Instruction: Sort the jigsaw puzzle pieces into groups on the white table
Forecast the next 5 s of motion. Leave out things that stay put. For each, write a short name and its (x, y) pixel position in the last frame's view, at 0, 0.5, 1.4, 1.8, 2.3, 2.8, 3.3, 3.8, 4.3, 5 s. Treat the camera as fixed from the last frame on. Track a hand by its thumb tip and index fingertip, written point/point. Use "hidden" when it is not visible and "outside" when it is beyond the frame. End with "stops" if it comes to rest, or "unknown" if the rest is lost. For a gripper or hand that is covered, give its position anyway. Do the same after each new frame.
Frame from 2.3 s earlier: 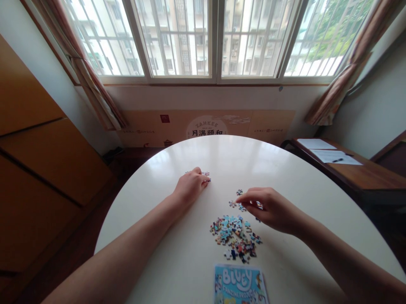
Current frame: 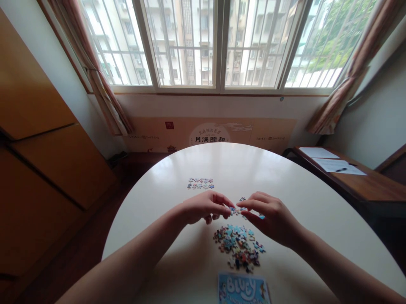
small blue-grey jigsaw piece: (232, 209) (183, 189) (187, 193) stops
left hand: (233, 216)/(234, 213) (184, 193)/(184, 189) (188, 191)/(180, 189) (189, 192)/(180, 189) (188, 191)/(179, 189) (188, 192)/(179, 189) (189, 192)/(179, 190) (188, 192)/(180, 191) (192, 184)/(183, 187) (224, 231)/(212, 223)
right hand: (243, 213)/(238, 210) (247, 210)/(241, 212) (247, 211)/(242, 213) (247, 212)/(241, 214) (247, 213)/(240, 214) (247, 213)/(240, 214) (247, 213)/(240, 214) (246, 213)/(240, 216) (246, 216)/(239, 217) (237, 231)/(235, 232)

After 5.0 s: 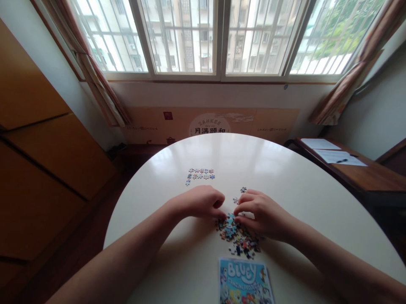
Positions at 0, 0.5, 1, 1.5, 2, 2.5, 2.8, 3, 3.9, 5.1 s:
light blue jigsaw piece: hidden (229, 214) (232, 203) (192, 185) (195, 186) (197, 187) (194, 183) stops
left hand: (224, 219)/(212, 212) (224, 219)/(212, 212) (231, 207)/(231, 209) (188, 184)/(186, 186) (190, 177)/(188, 180) (194, 188)/(196, 187) (187, 174)/(185, 176) (184, 175)/(177, 174) (188, 179)/(178, 178) (188, 176)/(183, 157)
right hand: (237, 219)/(235, 220) (236, 215)/(235, 218) (235, 206)/(234, 208) (242, 201)/(237, 203) (243, 202)/(237, 203) stops

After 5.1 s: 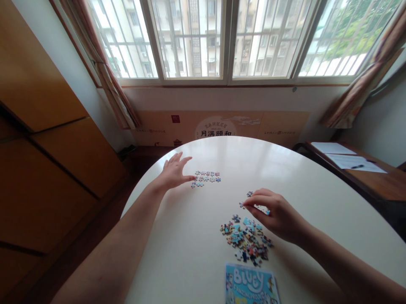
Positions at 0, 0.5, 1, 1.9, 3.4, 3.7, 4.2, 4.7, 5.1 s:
turquoise jigsaw piece: hidden hidden hidden hidden hidden (243, 217) (243, 208) (217, 189) (216, 187)
left hand: (195, 178)/(191, 158) (196, 183)/(192, 163) (199, 180)/(196, 164) (203, 183)/(200, 165) (226, 227)/(213, 216) (229, 228)/(215, 218) (239, 208)/(242, 210) (214, 189)/(216, 192) (213, 185)/(212, 192)
right hand: (250, 208)/(244, 210) (249, 208)/(244, 210) (249, 208)/(244, 210) (249, 208)/(243, 210) (245, 230)/(243, 232) (247, 218)/(247, 221) (247, 209)/(246, 211) (254, 201)/(247, 196) (254, 202)/(248, 203)

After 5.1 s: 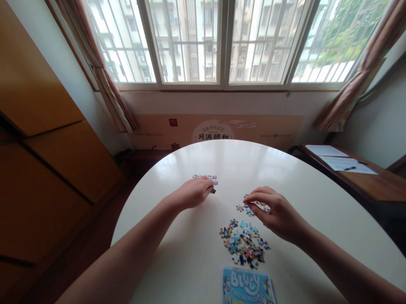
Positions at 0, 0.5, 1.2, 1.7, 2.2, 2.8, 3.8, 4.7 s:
blue patterned jigsaw piece: hidden hidden hidden hidden hidden (244, 224) (236, 218) (234, 214)
left hand: (211, 189)/(210, 196) (217, 200)/(216, 199) (213, 194)/(216, 195) (209, 186)/(211, 186) (211, 189)/(215, 191) (218, 194)/(221, 194) (226, 213)/(234, 216) (228, 216)/(236, 215)
right hand: (250, 205)/(245, 206) (249, 206)/(244, 208) (250, 206)/(244, 208) (251, 204)/(245, 206) (251, 203)/(246, 205) (252, 217)/(244, 226) (257, 216)/(236, 218) (255, 214)/(239, 216)

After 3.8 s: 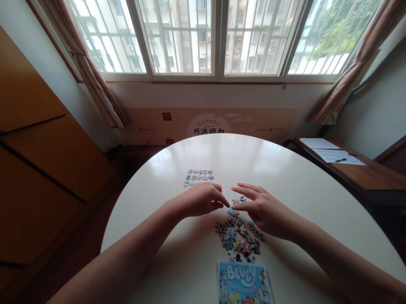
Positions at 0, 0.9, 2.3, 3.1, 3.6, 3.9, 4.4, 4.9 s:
blue patterned jigsaw piece: (232, 212) (230, 208) (204, 199) (201, 192) (203, 191) (202, 188) (204, 189) (205, 185)
left hand: (222, 207)/(230, 210) (224, 211)/(232, 210) (200, 201)/(203, 200) (199, 193)/(199, 190) (201, 189)/(204, 189) (199, 189)/(207, 191) (202, 190)/(202, 189) (201, 186)/(204, 185)
right hand: (253, 210)/(233, 212) (251, 208)/(235, 211) (243, 213)/(233, 216) stops

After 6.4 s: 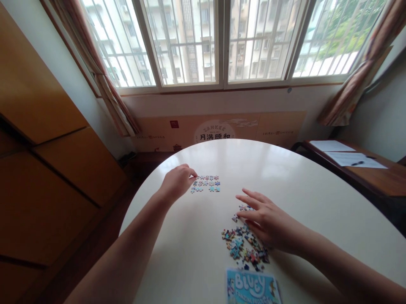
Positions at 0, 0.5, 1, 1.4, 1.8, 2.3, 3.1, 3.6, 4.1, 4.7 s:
pale blue jigsaw piece: hidden (229, 212) (203, 197) (202, 198) (206, 197) (206, 191) stops
left hand: (194, 178)/(196, 179) (230, 218)/(228, 214) (199, 196)/(205, 202) (199, 197)/(199, 195) (203, 198)/(205, 197) (203, 192)/(206, 191) (194, 188)/(197, 188) (194, 188)/(183, 190) (194, 189)/(183, 190) (202, 187)/(196, 166)
right hand: (248, 220)/(236, 219) (257, 203)/(243, 197) (257, 206)/(245, 204) (257, 205)/(245, 204) (255, 207)/(244, 207) stops

